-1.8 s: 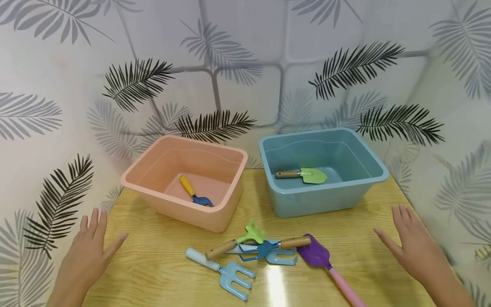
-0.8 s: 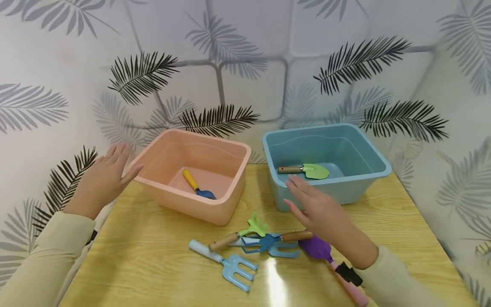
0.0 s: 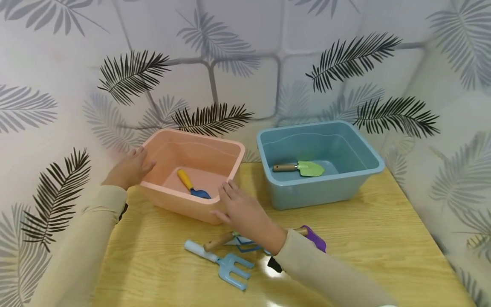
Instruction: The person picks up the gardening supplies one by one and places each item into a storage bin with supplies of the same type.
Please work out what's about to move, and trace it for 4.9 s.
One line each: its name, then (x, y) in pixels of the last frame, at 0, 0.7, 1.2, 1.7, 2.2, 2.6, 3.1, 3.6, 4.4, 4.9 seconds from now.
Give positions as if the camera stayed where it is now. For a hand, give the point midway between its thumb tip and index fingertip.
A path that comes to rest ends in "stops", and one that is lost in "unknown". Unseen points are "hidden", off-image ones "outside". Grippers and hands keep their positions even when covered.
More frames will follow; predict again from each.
pink plastic storage bin: (186, 174) (187, 174) (187, 174) (186, 176) (187, 180) (186, 181) (187, 185) (188, 189) stops
left hand: (161, 155) (157, 156) (155, 158) (152, 163) (154, 169) (153, 172) (154, 177) (155, 180) (156, 181) (179, 171)
right hand: (220, 196) (220, 194) (223, 192) (227, 193) (233, 193) (236, 192) (240, 195) (243, 200) (243, 201) (273, 180)

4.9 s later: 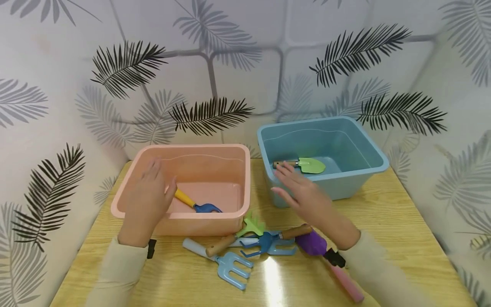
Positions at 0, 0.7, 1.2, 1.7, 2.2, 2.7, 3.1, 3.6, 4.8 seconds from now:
blue plastic storage bin: (320, 160) (320, 160) (318, 160) (319, 161) (319, 165) (316, 169) (316, 173) (318, 178) (319, 180)
left hand: (177, 169) (275, 188) (287, 186) (287, 185) (282, 185) (275, 190) (274, 196) (274, 202) (265, 199)
right hand: (274, 180) (353, 143) (359, 144) (362, 143) (362, 148) (359, 155) (360, 160) (363, 165) (375, 166)

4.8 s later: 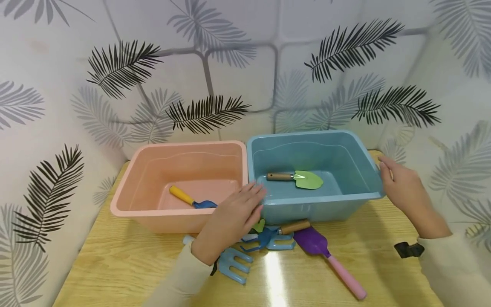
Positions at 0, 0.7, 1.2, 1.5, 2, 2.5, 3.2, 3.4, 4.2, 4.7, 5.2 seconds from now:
purple shovel with pink handle: (328, 256) (328, 256) (328, 256) (328, 256) (328, 256) (329, 253) (344, 251) (347, 251) (349, 252) (341, 254) (336, 244)
left hand: (262, 195) (156, 176) (146, 166) (153, 162) stops
right hand: (370, 160) (389, 189) (346, 228) (337, 249) (325, 257) (328, 256) (342, 253) (344, 254) (349, 252) (343, 254) (340, 243)

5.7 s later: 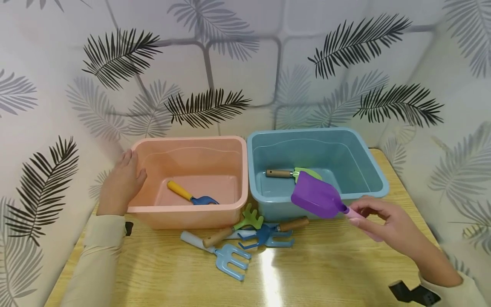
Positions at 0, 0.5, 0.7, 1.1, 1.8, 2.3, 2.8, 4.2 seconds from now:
purple shovel with pink handle: (343, 209) (332, 179) (326, 169) (311, 158) (311, 139) (305, 152) (297, 163) (284, 199)
right hand: (343, 211) (334, 186) (328, 175) (316, 163) (316, 144) (310, 154) (302, 163) (303, 159)

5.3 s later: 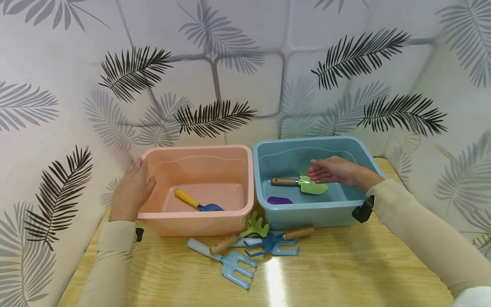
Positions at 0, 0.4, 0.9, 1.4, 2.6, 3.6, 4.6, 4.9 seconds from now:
right hand: (306, 166) (307, 162) (328, 155) (357, 149) (351, 151) stops

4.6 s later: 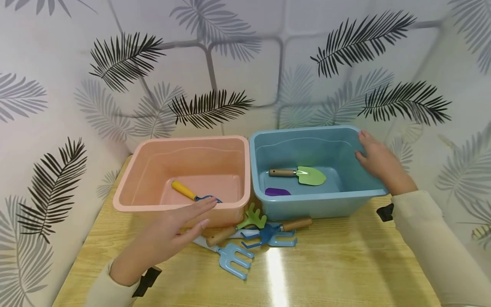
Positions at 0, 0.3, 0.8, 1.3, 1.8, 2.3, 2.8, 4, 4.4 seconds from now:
green hand rake with wooden handle: (237, 228) (237, 228) (237, 228) (237, 228) (237, 229) (239, 231) (239, 232) (231, 237) (224, 232)
left hand: (215, 210) (223, 223) (225, 228) (235, 228) (237, 226) (240, 226) (243, 224) (236, 231) (232, 227)

